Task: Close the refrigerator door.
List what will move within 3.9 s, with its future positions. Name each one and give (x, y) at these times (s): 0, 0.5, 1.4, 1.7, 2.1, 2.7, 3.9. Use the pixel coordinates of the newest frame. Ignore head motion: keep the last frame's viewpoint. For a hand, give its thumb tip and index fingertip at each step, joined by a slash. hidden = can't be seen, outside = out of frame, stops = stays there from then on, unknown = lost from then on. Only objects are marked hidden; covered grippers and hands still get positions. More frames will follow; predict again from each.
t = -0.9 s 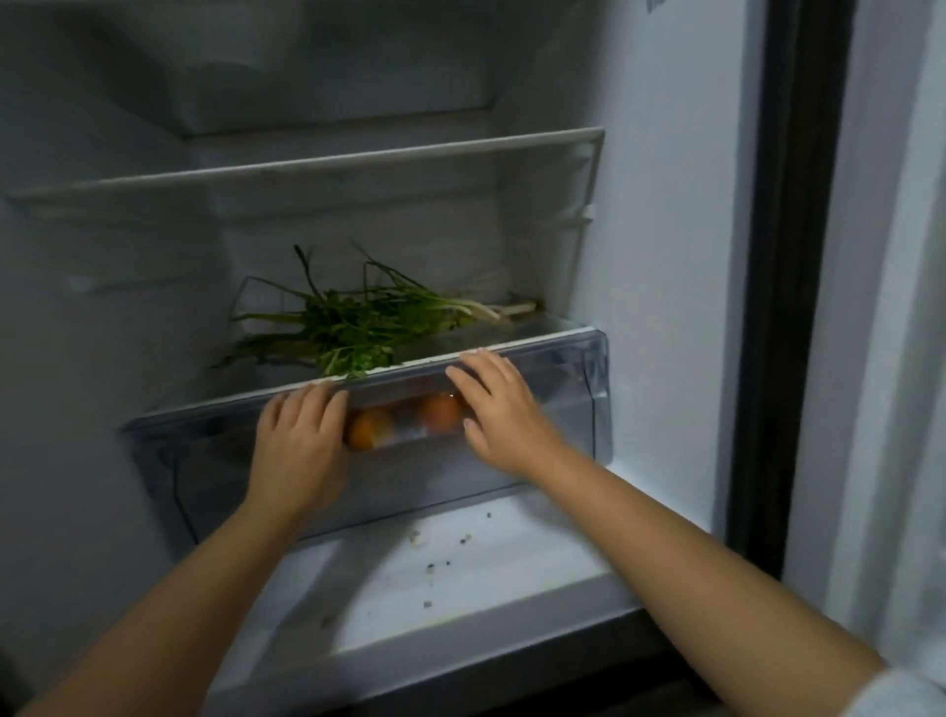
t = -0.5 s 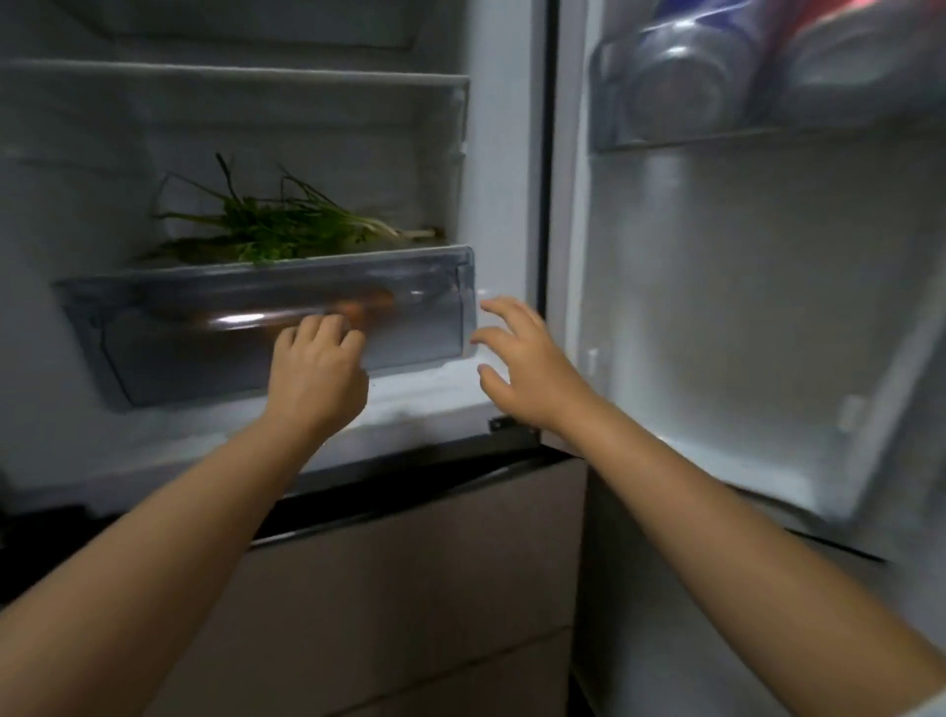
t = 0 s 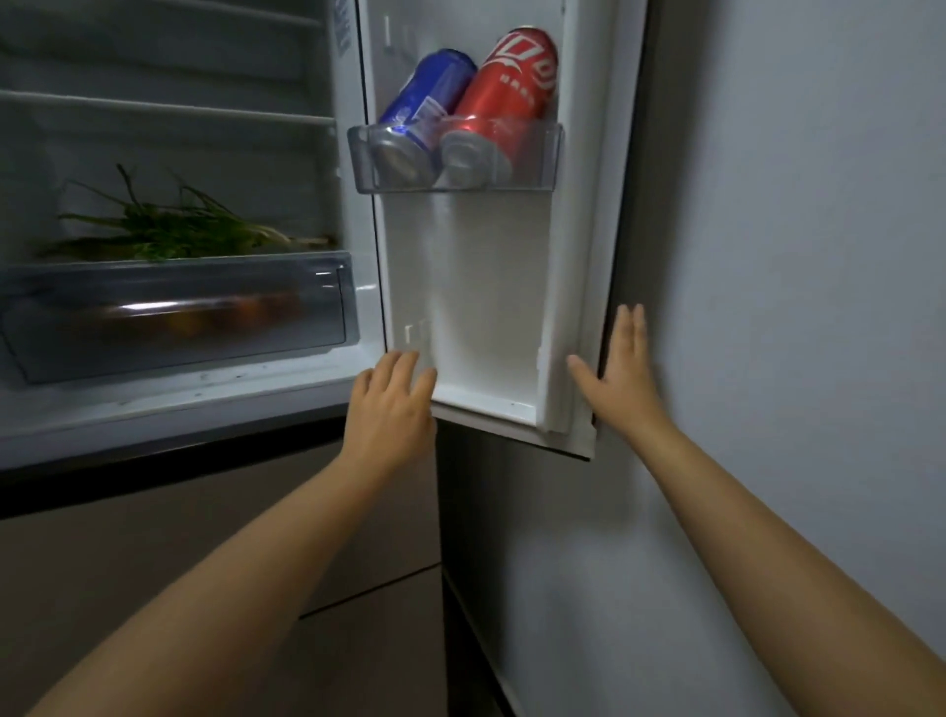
right refrigerator door: (500, 222) (485, 224) (375, 219) (378, 234) (370, 207) (353, 197) (391, 236)
left hand: (400, 451)/(407, 407) (357, 411)/(363, 369) outside outside outside (3, 416)/outside (67, 266)/(16, 188)
right hand: (566, 358)/(618, 305) (494, 434)/(525, 359) (205, 520)/(199, 463) (193, 524)/(190, 461) (224, 430)/(218, 365) (240, 393)/(206, 338) (144, 318)/(137, 264)

